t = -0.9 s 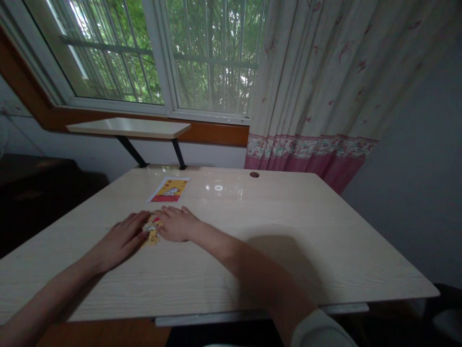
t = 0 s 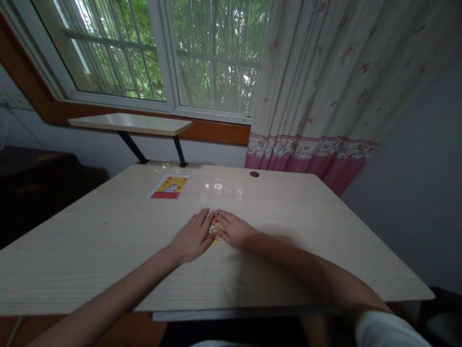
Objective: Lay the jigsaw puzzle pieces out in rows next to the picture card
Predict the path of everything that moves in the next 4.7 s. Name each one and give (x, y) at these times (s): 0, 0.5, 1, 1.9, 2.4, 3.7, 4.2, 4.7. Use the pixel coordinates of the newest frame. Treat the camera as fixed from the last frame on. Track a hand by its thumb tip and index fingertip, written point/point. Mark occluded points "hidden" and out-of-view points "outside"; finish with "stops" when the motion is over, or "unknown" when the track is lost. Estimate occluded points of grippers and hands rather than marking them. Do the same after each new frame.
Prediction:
pile of jigsaw pieces: (215, 229) (245, 234) (251, 232) (249, 239) stops
yellow and red picture card: (170, 187) (170, 187) (170, 187) (199, 195) stops
left hand: (214, 233)/(215, 215) (247, 235)/(245, 219) (251, 229)/(246, 217) (219, 211)/(208, 210) (221, 210)/(211, 207) (245, 227)/(241, 230) (244, 225)/(240, 229) (244, 219)/(243, 224)
right hand: (217, 232)/(214, 216) (250, 235)/(241, 225) (253, 233)/(246, 225) (252, 232)/(245, 225) (252, 234)/(247, 225) (249, 228)/(248, 224) (248, 226)/(249, 223) (252, 224)/(251, 222)

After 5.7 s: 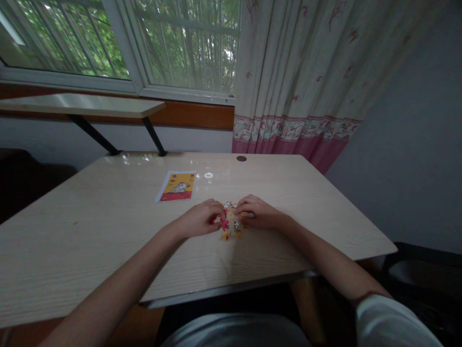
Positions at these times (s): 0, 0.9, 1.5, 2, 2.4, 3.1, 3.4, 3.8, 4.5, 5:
yellow jigsaw piece: hidden hidden (233, 211) (233, 205) (233, 202) (248, 190) (240, 197) (237, 198) (215, 168) (216, 170)
left hand: (221, 223)/(225, 224) (226, 220)/(231, 215) (235, 221)/(234, 218) (231, 206)/(230, 209) (231, 205)/(230, 209) (223, 208)/(227, 208) (225, 205)/(228, 204) (225, 204)/(227, 204) (218, 208)/(220, 210) (198, 197)/(196, 197)
right hand: (240, 221)/(236, 216) (237, 228)/(232, 220) (236, 216)/(235, 213) (235, 213)/(235, 201) (236, 204)/(237, 203) (252, 191)/(251, 190) (243, 199)/(242, 198) (239, 201)/(240, 200) (218, 170)/(219, 168) (219, 170)/(219, 169)

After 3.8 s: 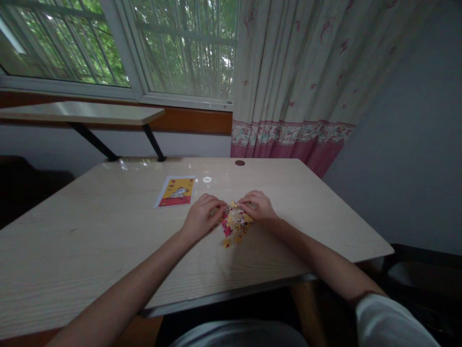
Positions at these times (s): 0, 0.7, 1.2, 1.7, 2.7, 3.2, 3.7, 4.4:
yellow jigsaw piece: (235, 203) (214, 174) stops
left hand: (224, 209)/(226, 209) (217, 213)/(219, 215) (197, 202)/(195, 202) (201, 201)/(197, 199) (201, 201)/(197, 197) (200, 201)/(198, 195) (226, 219)/(230, 216) (224, 211)/(224, 212)
right hand: (238, 206)/(239, 205) (216, 175)/(218, 173) (217, 175)/(218, 173) (215, 174)/(215, 173) (215, 176)/(215, 175) (219, 176)/(217, 175) (229, 211)/(228, 212) (227, 213)/(227, 213)

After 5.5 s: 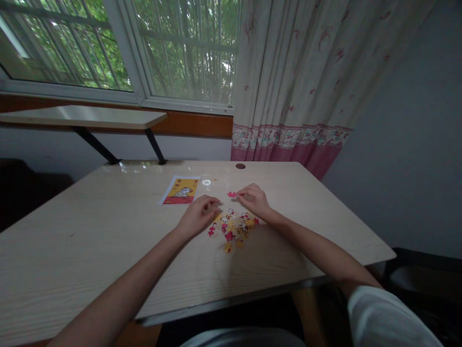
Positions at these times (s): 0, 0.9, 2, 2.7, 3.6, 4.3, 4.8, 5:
red jigsaw piece: (232, 195) (220, 192) (210, 190) stops
left hand: (219, 209)/(220, 204) (202, 205)/(199, 204) (205, 208)/(201, 204) (219, 215)/(221, 214) (227, 215)/(228, 217) (230, 216)/(230, 214) (231, 217)/(231, 216) (229, 211)/(231, 214)
right hand: (236, 198)/(236, 197) (224, 192)/(224, 192) (210, 191)/(212, 190) (219, 191)/(219, 190) (233, 217)/(232, 214) (233, 215)/(235, 215) stops

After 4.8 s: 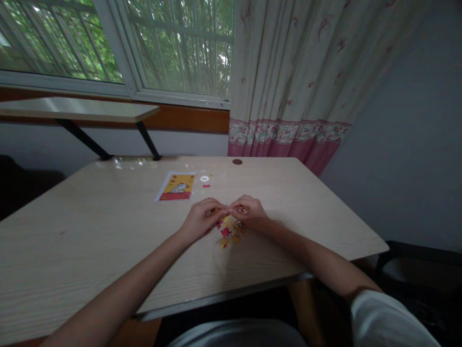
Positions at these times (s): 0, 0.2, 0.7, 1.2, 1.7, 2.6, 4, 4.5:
white patterned jigsaw piece: (228, 207) (228, 206) (226, 206) (236, 196) (239, 194) (219, 175) stops
left hand: (227, 213)/(227, 212) (224, 207)/(227, 210) (225, 212)/(227, 206) (221, 211)/(224, 208) (218, 212)/(221, 212) (217, 212)/(220, 213) (223, 220)/(225, 215) (223, 214)/(225, 215)
right hand: (229, 210)/(230, 212) (232, 208)/(232, 209) (231, 210)/(231, 209) (240, 199)/(239, 199) (243, 196)/(243, 196) (221, 175)/(222, 176) (232, 206)/(228, 206) (228, 214)/(227, 214)

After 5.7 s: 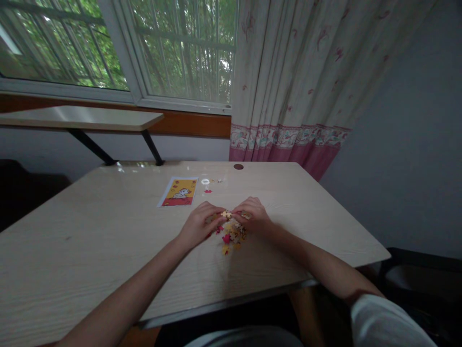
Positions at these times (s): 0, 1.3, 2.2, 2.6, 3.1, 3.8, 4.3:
yellow patterned jigsaw piece: (227, 214) (230, 180) stops
yellow jigsaw piece: hidden (216, 219) (216, 219) (216, 219) (216, 219) (222, 211) (224, 211)
left hand: (225, 220)/(225, 214) (212, 215)/(214, 217) (210, 216)/(218, 214) (213, 220)/(220, 218) (214, 221)/(220, 218) (221, 209)/(216, 209) (223, 213)/(218, 213)
right hand: (233, 215)/(234, 214) (232, 181)/(231, 181) (230, 180)/(229, 179) (235, 195)/(232, 195) (234, 212)/(231, 212) (226, 216)/(227, 212) (226, 213)/(227, 211)

